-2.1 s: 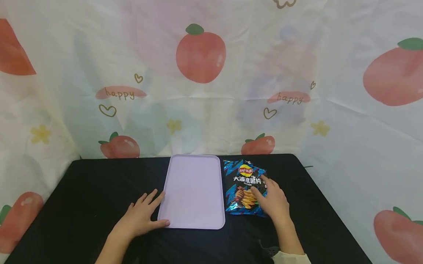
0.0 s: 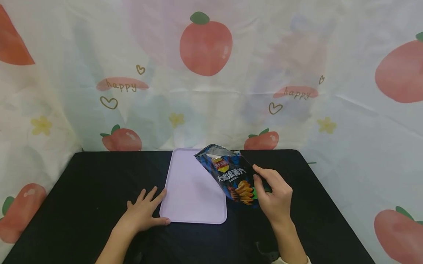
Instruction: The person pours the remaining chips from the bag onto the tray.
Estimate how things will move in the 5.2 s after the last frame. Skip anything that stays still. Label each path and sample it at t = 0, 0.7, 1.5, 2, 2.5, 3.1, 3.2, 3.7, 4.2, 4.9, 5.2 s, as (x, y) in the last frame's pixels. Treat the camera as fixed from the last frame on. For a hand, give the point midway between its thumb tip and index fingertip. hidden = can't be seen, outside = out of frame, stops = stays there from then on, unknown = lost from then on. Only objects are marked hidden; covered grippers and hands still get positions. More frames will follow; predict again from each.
blue and black chip bag: (229, 175) (217, 170) (214, 170) (216, 170) (216, 170) (220, 169) (220, 169) (217, 166) (219, 166) (224, 168) (224, 167)
right hand: (262, 171) (241, 157) (228, 154) (225, 154) (222, 151) (221, 148) (221, 146) (217, 146) (219, 147) stops

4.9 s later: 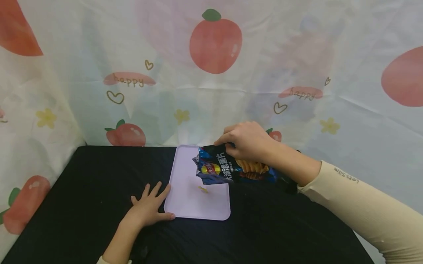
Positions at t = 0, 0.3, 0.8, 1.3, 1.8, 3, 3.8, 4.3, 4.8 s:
yellow potato chips: (204, 190) (207, 198) stops

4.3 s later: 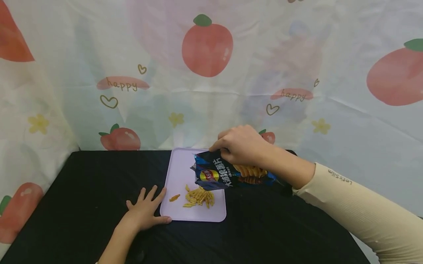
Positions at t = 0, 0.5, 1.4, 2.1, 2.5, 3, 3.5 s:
right hand: (223, 149) (223, 149) (221, 149) (218, 149) (220, 149) (223, 148) (254, 148)

